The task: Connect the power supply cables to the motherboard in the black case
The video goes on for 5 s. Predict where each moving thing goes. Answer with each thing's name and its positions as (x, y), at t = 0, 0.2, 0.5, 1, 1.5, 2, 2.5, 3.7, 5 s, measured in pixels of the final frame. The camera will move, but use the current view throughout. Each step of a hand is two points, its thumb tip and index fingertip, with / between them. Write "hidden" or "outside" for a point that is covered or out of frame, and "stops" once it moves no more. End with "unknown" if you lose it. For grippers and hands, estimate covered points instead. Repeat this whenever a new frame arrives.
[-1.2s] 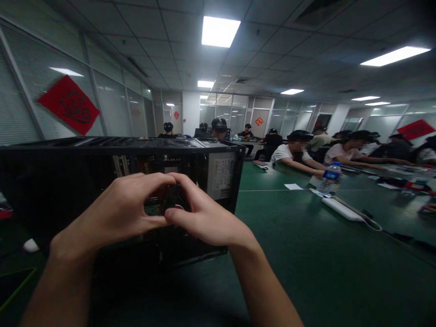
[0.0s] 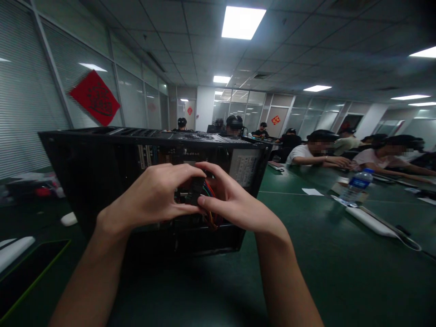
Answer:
multicolored power cable bundle with black connector: (206, 195) (205, 194) (205, 196) (205, 197) (235, 199) (243, 205) (232, 204) (210, 200) (214, 200)
left hand: (201, 205)/(205, 181) (199, 203)/(204, 181) (198, 203)/(207, 182) (198, 202)/(210, 175) (195, 188)/(203, 156) (202, 193)/(210, 178) (203, 184)/(203, 179) (203, 190)/(203, 176) (202, 207)/(216, 181)
right hand: (195, 202)/(191, 167) (197, 203)/(191, 167) (198, 204)/(190, 167) (198, 201)/(189, 165) (251, 165)/(244, 140) (272, 180)/(267, 143) (247, 178)/(257, 142) (207, 194)/(210, 165) (205, 211)/(197, 165)

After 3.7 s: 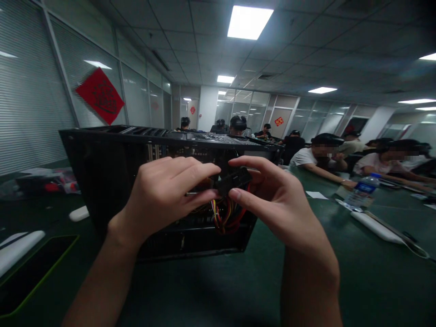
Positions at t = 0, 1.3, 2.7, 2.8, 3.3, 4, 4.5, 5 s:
multicolored power cable bundle with black connector: (228, 200) (230, 200) (196, 202) (197, 203) (194, 209) (190, 209) stops
left hand: (220, 190)/(219, 176) (216, 207)/(232, 182) (194, 188)/(196, 187) (192, 189)/(192, 188) (189, 199)/(191, 198) (185, 199)/(186, 196) stops
right hand: (228, 194)/(227, 165) (221, 210)/(212, 165) (201, 198)/(197, 196) (204, 199)/(201, 197) (201, 205)/(199, 201) stops

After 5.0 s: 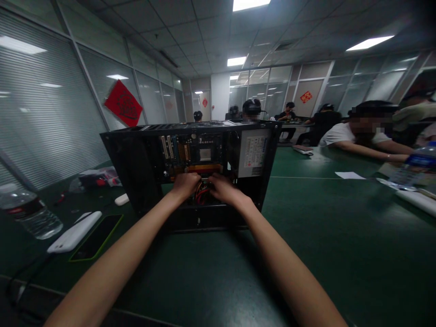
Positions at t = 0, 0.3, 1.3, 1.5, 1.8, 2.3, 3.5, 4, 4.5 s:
right hand: (211, 190)/(207, 186) (211, 190)/(208, 186) (208, 184)/(207, 182) (208, 184)/(208, 181) (208, 184)/(207, 180) (208, 179)/(208, 178) (212, 182)/(213, 182) stops

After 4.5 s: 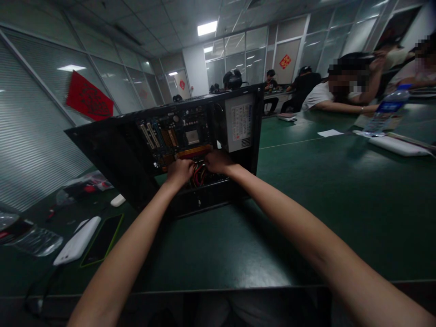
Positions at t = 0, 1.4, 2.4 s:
black computer case: (180, 156) (181, 161) (262, 143)
multicolored power cable bundle with black connector: (199, 174) (254, 157) (254, 157)
left hand: (193, 165)/(194, 165) (178, 201)/(172, 198) (242, 190)/(233, 187)
right hand: (207, 163)/(207, 164) (216, 190)/(228, 183) (285, 170)/(290, 173)

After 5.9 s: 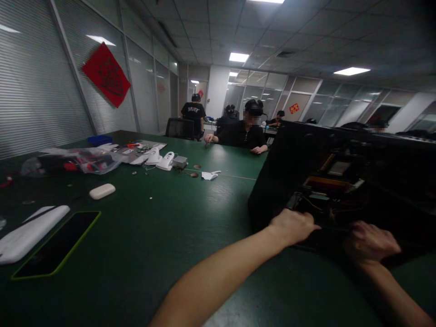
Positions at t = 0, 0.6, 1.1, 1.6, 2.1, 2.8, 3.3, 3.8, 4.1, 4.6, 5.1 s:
black computer case: hidden (261, 182) (224, 175) (229, 178) stops
multicolored power cable bundle with black connector: (328, 210) (328, 210) (328, 210) (328, 210) (239, 192) (276, 212) (293, 206) (306, 190) (306, 190) (305, 197) (301, 190)

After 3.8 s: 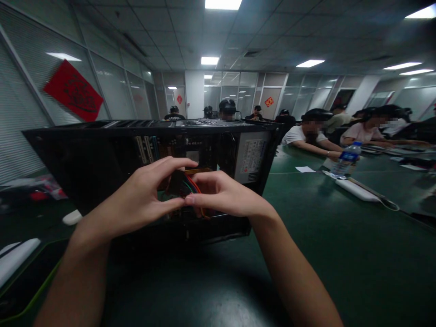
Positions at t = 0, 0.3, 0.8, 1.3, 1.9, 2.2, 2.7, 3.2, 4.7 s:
multicolored power cable bundle with black connector: (192, 188) (199, 187) (204, 191) (204, 186) (203, 185) (199, 187) (194, 197) (194, 199) (189, 196)
left hand: (189, 199)/(195, 166) (188, 192)/(192, 179) (191, 190)/(198, 184) (187, 189)/(181, 183) (186, 193)/(195, 163) (186, 200)/(197, 170) (194, 214)/(200, 183) (199, 216)/(202, 185) (204, 219)/(205, 178)
right hand: (181, 204)/(189, 202) (184, 204)/(189, 196) (187, 187)/(193, 193) (197, 171)/(202, 189) (180, 198)/(190, 198) (176, 204)/(183, 199) (185, 221)/(186, 215) (187, 224)/(190, 216) (185, 224)/(183, 211)

